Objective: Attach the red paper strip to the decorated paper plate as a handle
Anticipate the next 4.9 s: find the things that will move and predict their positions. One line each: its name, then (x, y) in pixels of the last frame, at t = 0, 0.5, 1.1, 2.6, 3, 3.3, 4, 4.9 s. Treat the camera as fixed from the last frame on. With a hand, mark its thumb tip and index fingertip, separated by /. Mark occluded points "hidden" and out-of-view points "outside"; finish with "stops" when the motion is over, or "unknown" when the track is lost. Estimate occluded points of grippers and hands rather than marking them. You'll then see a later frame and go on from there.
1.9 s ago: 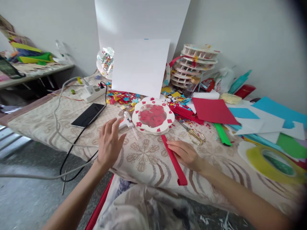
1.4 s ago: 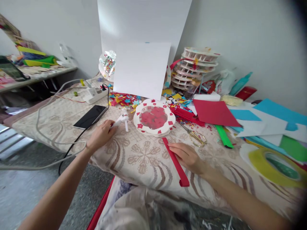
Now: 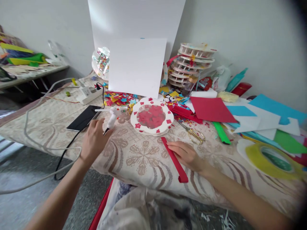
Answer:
red paper strip: (175, 160) (171, 165) (164, 155) (160, 154) (160, 154) (160, 155) (159, 157) (159, 157)
left hand: (113, 129)/(107, 120) (141, 130)/(149, 123) (145, 126)/(152, 121) (143, 131)/(150, 125) (148, 143)/(151, 143) (149, 144)/(151, 144) stops
right hand: (173, 151)/(167, 149) (169, 154)/(163, 152) (165, 145)/(159, 143) (161, 145)/(157, 144) (160, 144)/(156, 144) (160, 145)/(157, 144) (161, 144)/(156, 143) (161, 143)/(158, 146)

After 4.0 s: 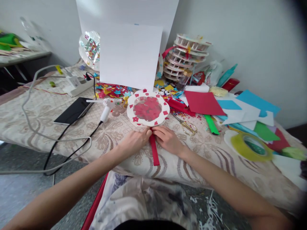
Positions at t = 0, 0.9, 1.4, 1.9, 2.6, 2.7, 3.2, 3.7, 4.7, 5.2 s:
red paper strip: (154, 148) (154, 148) (154, 147) (152, 144) (154, 139) (153, 140) (153, 142) (152, 141) (151, 144) (151, 144)
left hand: (145, 136)/(146, 137) (146, 137)/(148, 137) (145, 136)/(147, 136) (143, 137)/(145, 136) (139, 135)/(143, 136) (140, 133)/(143, 135) (144, 128)/(146, 129) (141, 127)/(144, 128) stops
right hand: (156, 135)/(152, 135) (156, 136)/(154, 138) (161, 134)/(154, 135) (160, 122)/(157, 122) (162, 115)/(156, 113) (161, 116)/(156, 113) (160, 117)/(155, 115) stops

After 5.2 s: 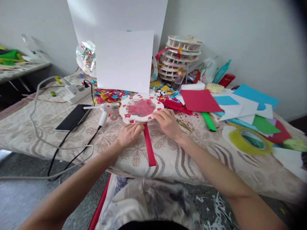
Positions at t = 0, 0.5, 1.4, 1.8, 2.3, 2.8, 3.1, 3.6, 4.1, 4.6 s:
right hand: (156, 118)/(151, 117) (156, 118)/(152, 117) (149, 125)/(146, 126) stops

